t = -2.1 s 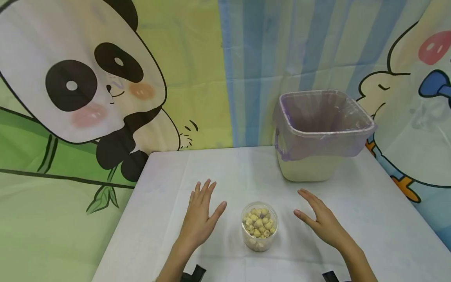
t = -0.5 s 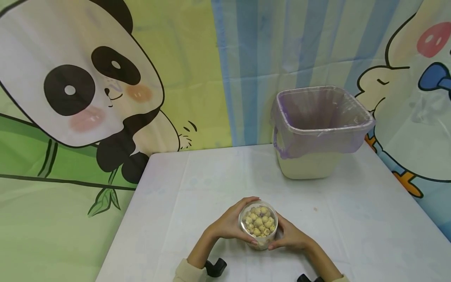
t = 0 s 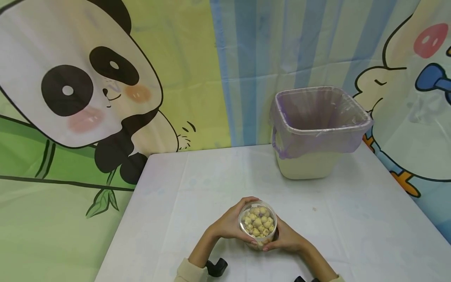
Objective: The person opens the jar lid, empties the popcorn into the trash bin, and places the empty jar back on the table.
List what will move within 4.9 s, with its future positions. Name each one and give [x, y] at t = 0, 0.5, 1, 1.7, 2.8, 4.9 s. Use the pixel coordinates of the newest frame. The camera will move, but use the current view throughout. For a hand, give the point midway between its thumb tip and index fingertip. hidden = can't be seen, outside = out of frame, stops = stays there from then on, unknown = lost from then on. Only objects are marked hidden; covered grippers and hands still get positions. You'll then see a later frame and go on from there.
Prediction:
left hand: [255, 221] [256, 221] [256, 218] [255, 212] [259, 207] [259, 208]

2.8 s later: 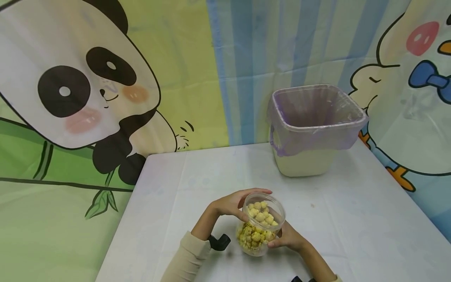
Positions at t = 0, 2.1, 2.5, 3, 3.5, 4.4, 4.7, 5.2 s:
clear round jar lid: [264, 211] [261, 210] [259, 210] [261, 208] [257, 213] [256, 213] [256, 214] [256, 217]
left hand: [258, 204] [258, 205] [257, 207] [258, 204] [251, 206] [253, 209] [251, 209] [253, 216]

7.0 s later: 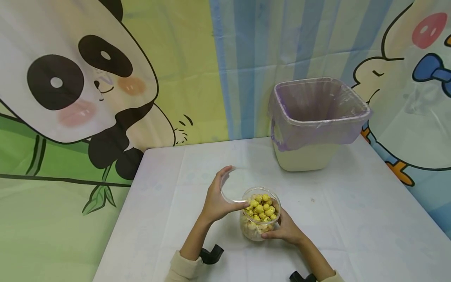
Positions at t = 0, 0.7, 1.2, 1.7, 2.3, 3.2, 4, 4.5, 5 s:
clear round jar lid: [239, 186] [210, 181] [204, 185] [200, 189] [200, 191] [200, 191] [201, 192] [202, 192] [205, 195]
left hand: [238, 186] [207, 180] [201, 184] [198, 188] stops

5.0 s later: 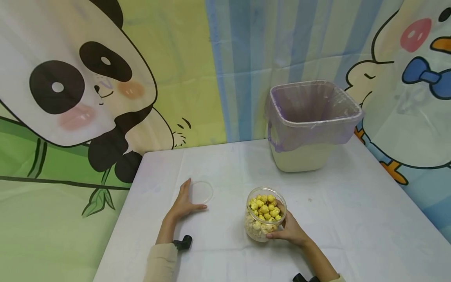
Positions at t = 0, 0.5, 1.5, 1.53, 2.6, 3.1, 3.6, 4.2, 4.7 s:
clear plastic jar: [266, 215] [269, 215] [270, 214] [270, 214] [281, 211] [349, 194] [422, 112] [376, 84] [360, 91]
yellow popcorn: [265, 214] [268, 213] [269, 213] [269, 213] [280, 210] [348, 194] [421, 114] [374, 83] [348, 93]
left hand: [196, 193] [195, 162] [284, 111] [285, 110] [286, 114] [286, 115] unknown
right hand: [267, 216] [270, 216] [271, 217] [271, 218] [284, 213] [351, 195] [422, 115] [378, 82] [361, 88]

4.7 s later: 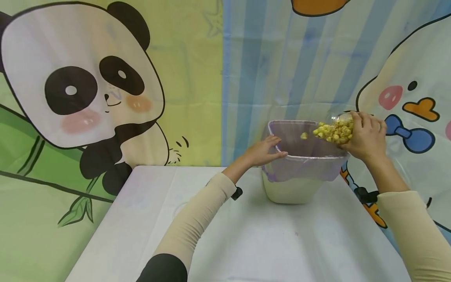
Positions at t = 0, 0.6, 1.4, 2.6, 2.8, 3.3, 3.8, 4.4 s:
clear plastic jar: [347, 132] [345, 130] [342, 131] [336, 129] [336, 130] [332, 127] [324, 126] [321, 128]
yellow popcorn: [337, 132] [336, 131] [331, 134] [331, 133] [331, 134] [325, 139] hidden hidden
right hand: [347, 129] [345, 129] [341, 130] [335, 126] [334, 127] [332, 124] [327, 125] [323, 125]

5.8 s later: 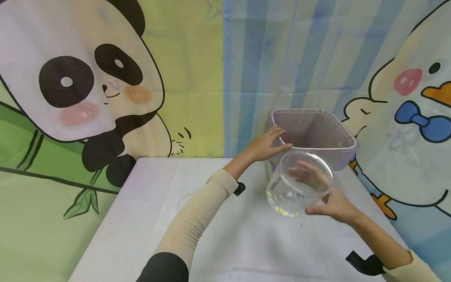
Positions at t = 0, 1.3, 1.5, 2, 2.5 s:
clear plastic jar: [299, 183] [263, 258] [263, 258] [263, 259] hidden
right hand: [300, 187] [265, 260] stops

